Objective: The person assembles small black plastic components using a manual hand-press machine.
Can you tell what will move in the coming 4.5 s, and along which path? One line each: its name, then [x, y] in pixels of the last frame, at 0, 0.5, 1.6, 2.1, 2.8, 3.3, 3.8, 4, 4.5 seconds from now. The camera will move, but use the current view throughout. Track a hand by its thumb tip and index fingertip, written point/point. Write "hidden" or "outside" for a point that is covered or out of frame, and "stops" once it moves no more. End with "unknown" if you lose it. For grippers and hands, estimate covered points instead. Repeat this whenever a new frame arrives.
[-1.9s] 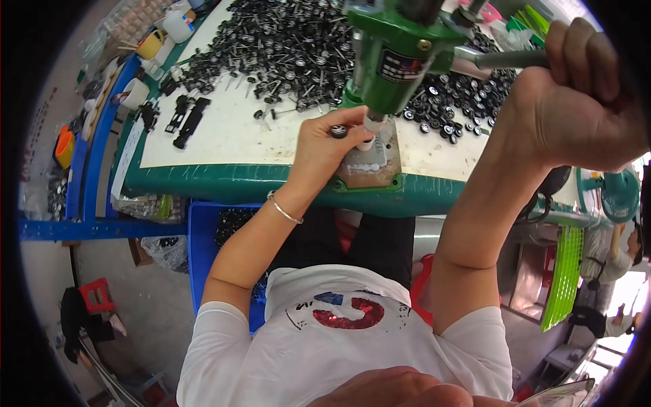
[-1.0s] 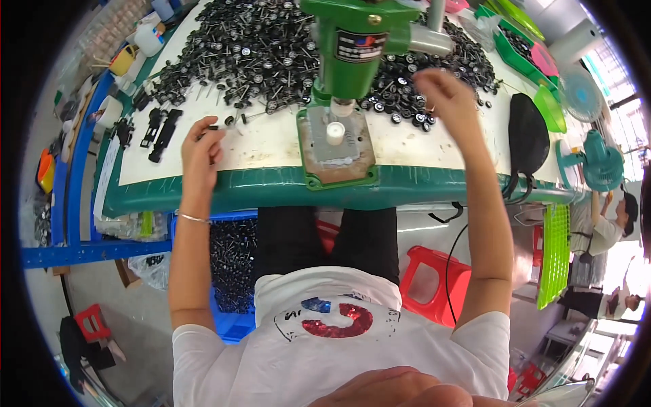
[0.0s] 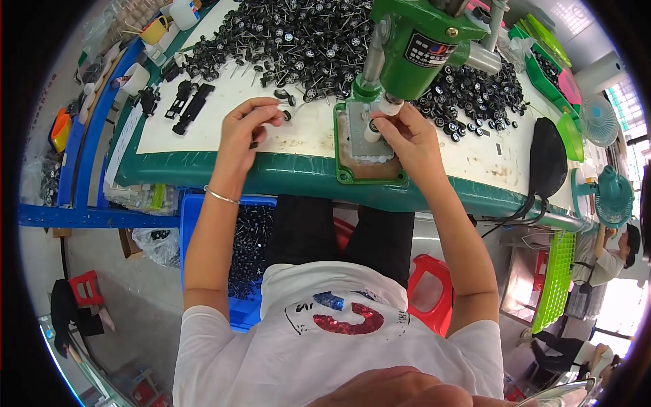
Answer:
metal press lever: [495, 22] [495, 22] [493, 29] [500, 34] [516, 51] outside [486, 36] stops
bunch of black wheel-and-axle assemblies: [256, 134] [336, 144] [353, 111] [313, 114] [355, 117] [274, 119] [302, 118] [305, 121] [321, 114]
small black plastic wheel: hidden hidden hidden hidden hidden hidden [453, 135] [450, 132] [375, 125]
left hand: [272, 110]/[275, 104] [362, 151]/[364, 145] [383, 119]/[385, 111] [371, 121]/[373, 112] [383, 123]/[383, 104] [282, 92]/[284, 91] [301, 119]/[308, 114] [303, 120]/[308, 116] [347, 118]/[347, 110]
right hand: [378, 123]/[376, 116] [371, 146]/[370, 132] unknown

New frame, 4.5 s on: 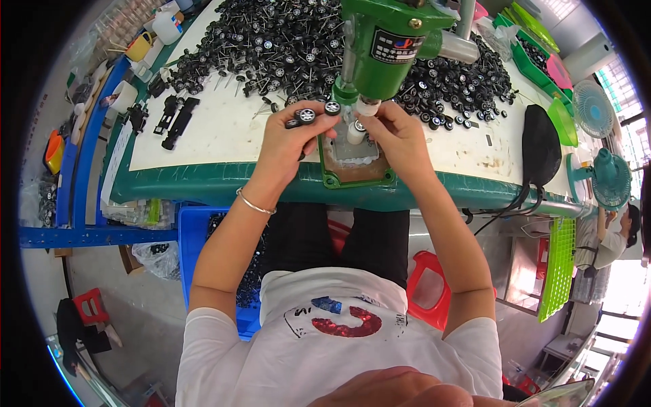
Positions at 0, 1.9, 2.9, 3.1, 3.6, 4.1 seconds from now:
metal press lever: [467, 16] [484, 36] [466, 18] stops
bunch of black wheel-and-axle assemblies: [304, 118] [333, 124] [244, 113] [261, 109] [285, 119] [312, 121]
small black plastic wheel: hidden hidden [435, 122] [435, 123] [388, 120] [355, 128]
left hand: [330, 120]/[330, 112] [362, 128]/[360, 114] [262, 111]/[259, 107] [266, 113]/[263, 104] [311, 113]/[306, 109] [340, 114]/[337, 109]

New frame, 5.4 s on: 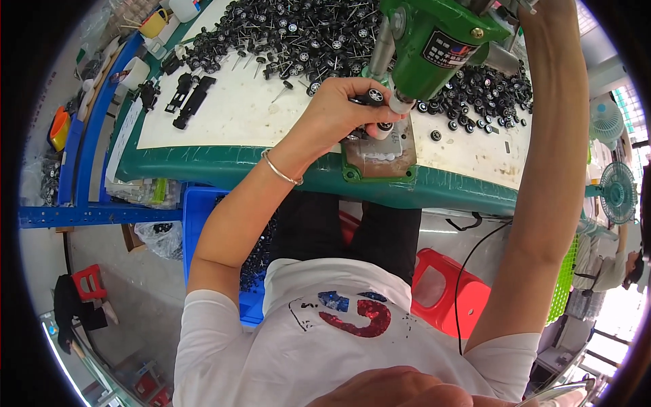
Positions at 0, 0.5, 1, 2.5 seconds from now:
metal press lever: [521, 12] hidden hidden [501, 20]
bunch of black wheel-and-axle assemblies: [366, 104] [364, 107] [360, 107] [283, 99]
small black plastic wheel: [435, 135] [435, 135] [435, 135] [398, 124]
left hand: [397, 117]/[397, 106] [391, 120]/[392, 108] [388, 121]/[386, 111] [314, 97]/[310, 91]

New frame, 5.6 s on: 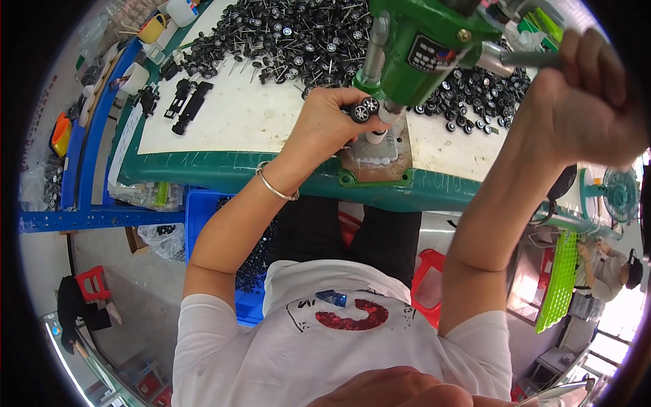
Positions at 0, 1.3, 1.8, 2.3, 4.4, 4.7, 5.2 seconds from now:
metal press lever: [533, 59] [507, 26] [507, 26] [507, 26] [531, 63] [523, 46] [500, 22]
black wheel-and-axle assemblies: hidden hidden [296, 95] [321, 108] [386, 121] [382, 124] [265, 96]
small black plastic wheel: hidden hidden [441, 124] [382, 124] hidden hidden hidden
left hand: [387, 124]/[381, 107] [267, 129]/[265, 112] [296, 90]/[291, 84] [323, 117]/[326, 102] [381, 123]/[384, 109] [385, 127]/[388, 99] [266, 86]/[276, 74]

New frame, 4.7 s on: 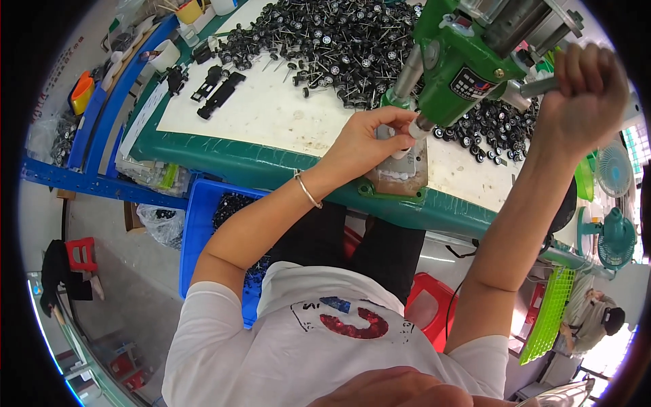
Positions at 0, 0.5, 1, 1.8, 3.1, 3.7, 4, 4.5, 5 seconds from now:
metal press lever: [541, 86] [523, 62] [530, 62] [530, 62] hidden hidden [555, 98] [546, 40] [532, 67]
black wheel-and-axle assemblies: [407, 140] [297, 97] [303, 97] [346, 120] [385, 125] [383, 126] [384, 129] [312, 113] [322, 96]
small black plastic wheel: hidden hidden [469, 144] [403, 143] [403, 146] [403, 146] [403, 146] hidden hidden
left hand: [410, 143]/[415, 119] [299, 87]/[311, 78] [328, 101]/[314, 102] [368, 125]/[368, 120] [408, 138]/[409, 131] [405, 141]/[408, 136] [405, 142]/[411, 119] [319, 84]/[324, 82] [338, 102]/[335, 96]

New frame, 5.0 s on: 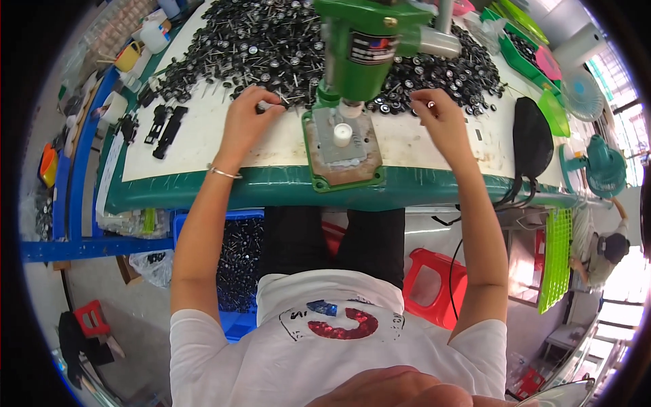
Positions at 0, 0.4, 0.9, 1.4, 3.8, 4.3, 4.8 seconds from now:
metal press lever: [446, 14] [446, 14] [446, 14] [446, 14] [461, 16] [450, 13] [450, 13]
black wheel-and-axle assemblies: [262, 106] [239, 127] [264, 155] [270, 140] [321, 121] [223, 137] [252, 110]
small black plastic wheel: hidden [392, 110] [382, 111] [348, 131] [349, 133] hidden hidden
left hand: [279, 108]/[275, 103] [245, 97]/[250, 97] [286, 140]/[295, 126] [296, 116]/[297, 118] [349, 124]/[348, 102] [239, 104]/[237, 109] [261, 115]/[255, 115]
right hand: [416, 105]/[415, 97] [400, 113]/[401, 107] [385, 107]/[379, 101] [351, 140]/[346, 125] unknown

